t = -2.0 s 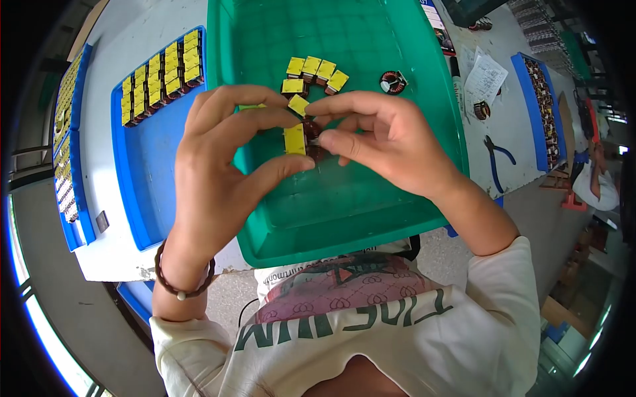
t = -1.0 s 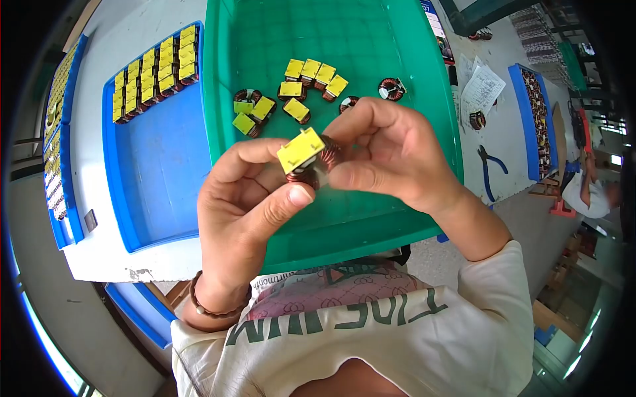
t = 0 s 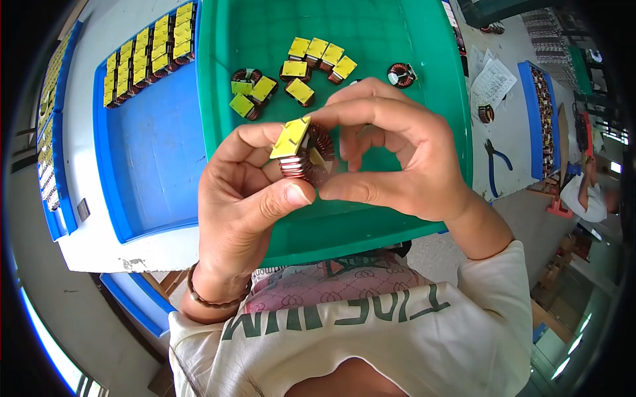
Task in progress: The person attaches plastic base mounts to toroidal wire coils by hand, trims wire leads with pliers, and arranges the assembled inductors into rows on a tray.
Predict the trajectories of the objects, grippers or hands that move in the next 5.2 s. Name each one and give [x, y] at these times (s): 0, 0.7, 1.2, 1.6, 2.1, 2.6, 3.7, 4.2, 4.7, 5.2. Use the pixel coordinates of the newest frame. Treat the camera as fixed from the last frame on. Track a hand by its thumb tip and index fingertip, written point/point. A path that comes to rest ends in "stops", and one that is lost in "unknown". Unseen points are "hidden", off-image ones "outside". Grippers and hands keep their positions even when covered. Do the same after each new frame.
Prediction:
copper toroidal inductor with yellow base: [303, 151] [307, 142] [306, 137] [310, 136] [307, 146] [313, 149] [326, 153] [320, 150] stops
left hand: [307, 192]/[292, 120] [273, 168]/[282, 138] [279, 162]/[287, 130] [280, 163]/[288, 121] [318, 186]/[298, 108] [326, 195]/[292, 132] [335, 199]/[305, 137] [291, 161]/[310, 126] [280, 155]/[302, 114] [278, 162]/[311, 122]
right hand: [328, 188]/[318, 123] [347, 166]/[332, 117] [345, 162]/[333, 117] [341, 179]/[341, 130] [332, 193]/[335, 132] [339, 176]/[338, 132] [382, 118]/[372, 129] [370, 137]/[366, 122] [352, 170]/[384, 116] [352, 188]/[391, 146]

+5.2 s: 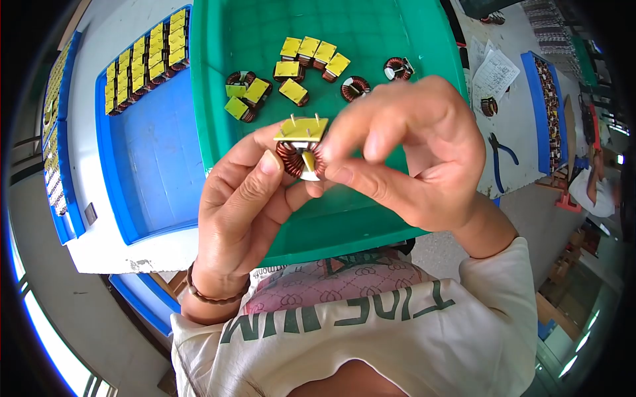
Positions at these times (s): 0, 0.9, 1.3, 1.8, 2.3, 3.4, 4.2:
copper toroidal inductor with yellow base: [302, 148] [307, 159] [323, 172] [315, 157] [306, 155] [311, 154] [319, 153]
left hand: [262, 165]/[296, 123] [266, 172]/[295, 125] [280, 168]/[302, 136] [270, 164]/[294, 128] [271, 172]/[291, 133] [264, 168]/[292, 139] [274, 174]/[286, 150]
right hand: [337, 188]/[369, 145] [342, 162]/[339, 130] [353, 144]/[350, 145] [343, 158]/[345, 120] [325, 198]/[340, 158] [326, 177]/[326, 138] [332, 182]/[328, 140]

